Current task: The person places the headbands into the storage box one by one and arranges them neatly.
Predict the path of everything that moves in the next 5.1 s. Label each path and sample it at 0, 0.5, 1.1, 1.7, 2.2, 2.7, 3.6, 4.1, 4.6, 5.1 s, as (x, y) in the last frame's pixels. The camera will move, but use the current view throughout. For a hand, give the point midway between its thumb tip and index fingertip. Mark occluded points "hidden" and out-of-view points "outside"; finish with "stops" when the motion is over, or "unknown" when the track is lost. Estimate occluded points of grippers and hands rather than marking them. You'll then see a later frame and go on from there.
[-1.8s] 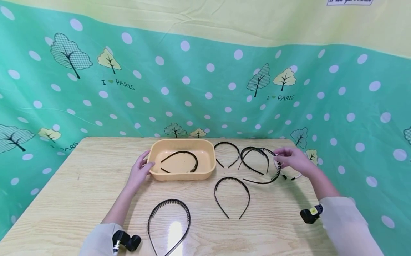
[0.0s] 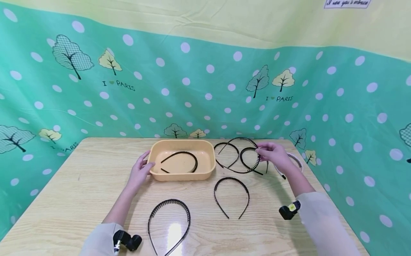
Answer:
black toothed headband: (240, 155) (237, 154) (233, 154) (228, 153) (223, 154) (219, 153) (211, 152) (207, 153) (202, 153) (197, 153)
right hand: (255, 149) (252, 149) (247, 147) (242, 147) (237, 148) (233, 147) (225, 146) (221, 147) (216, 148) (211, 148)

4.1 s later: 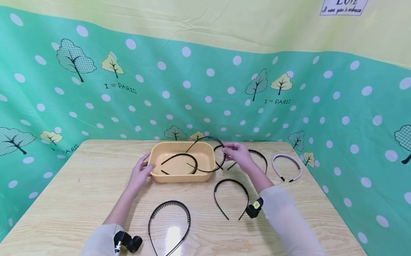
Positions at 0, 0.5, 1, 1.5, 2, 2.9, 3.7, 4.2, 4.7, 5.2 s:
black toothed headband: (207, 154) (202, 155) (198, 154) (191, 157) (186, 158) (181, 159) (180, 160) (180, 161) (179, 162) (178, 163)
right hand: (221, 148) (216, 150) (211, 149) (204, 151) (198, 152) (192, 154) (191, 156) (191, 157) (190, 159) (190, 161)

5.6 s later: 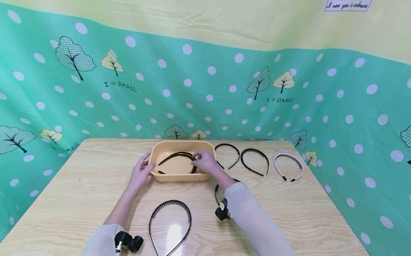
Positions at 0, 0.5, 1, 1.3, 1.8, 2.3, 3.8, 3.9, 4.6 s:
right hand: (189, 160) (189, 157) (196, 151) (203, 148) (215, 145) (229, 144) (269, 155) (271, 156) (282, 164)

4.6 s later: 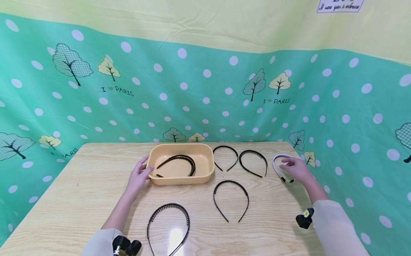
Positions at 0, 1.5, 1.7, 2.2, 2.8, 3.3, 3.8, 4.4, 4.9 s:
white headband with black tips: (286, 168) (286, 166) (286, 166) (285, 165) (285, 164) (285, 162) (286, 158) (280, 154) (273, 151)
right hand: (280, 165) (290, 180) (288, 181) (285, 179) (283, 178) (282, 170) (283, 165) (275, 161) (268, 159)

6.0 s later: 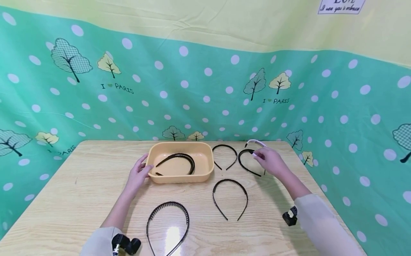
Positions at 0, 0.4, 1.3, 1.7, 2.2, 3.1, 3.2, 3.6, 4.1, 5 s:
white headband with black tips: (258, 149) (253, 148) (242, 148) (236, 148) (229, 148) (219, 149) (217, 150) (210, 151) (200, 153) (189, 158)
right hand: (253, 156) (248, 156) (234, 156) (227, 156) (220, 157) (209, 160) (208, 160) (200, 162) (189, 165) (178, 169)

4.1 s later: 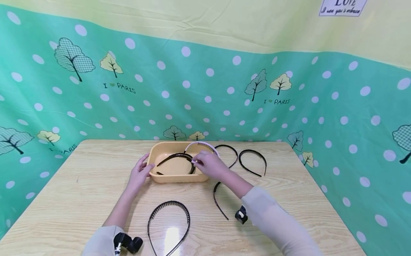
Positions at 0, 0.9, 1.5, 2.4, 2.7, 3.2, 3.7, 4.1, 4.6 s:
white headband with black tips: (202, 153) (190, 157) (185, 160) (180, 161) (179, 160) (178, 161) stops
right hand: (190, 165) (179, 169) (173, 171) (168, 172) (167, 170) (165, 172) (163, 171) stops

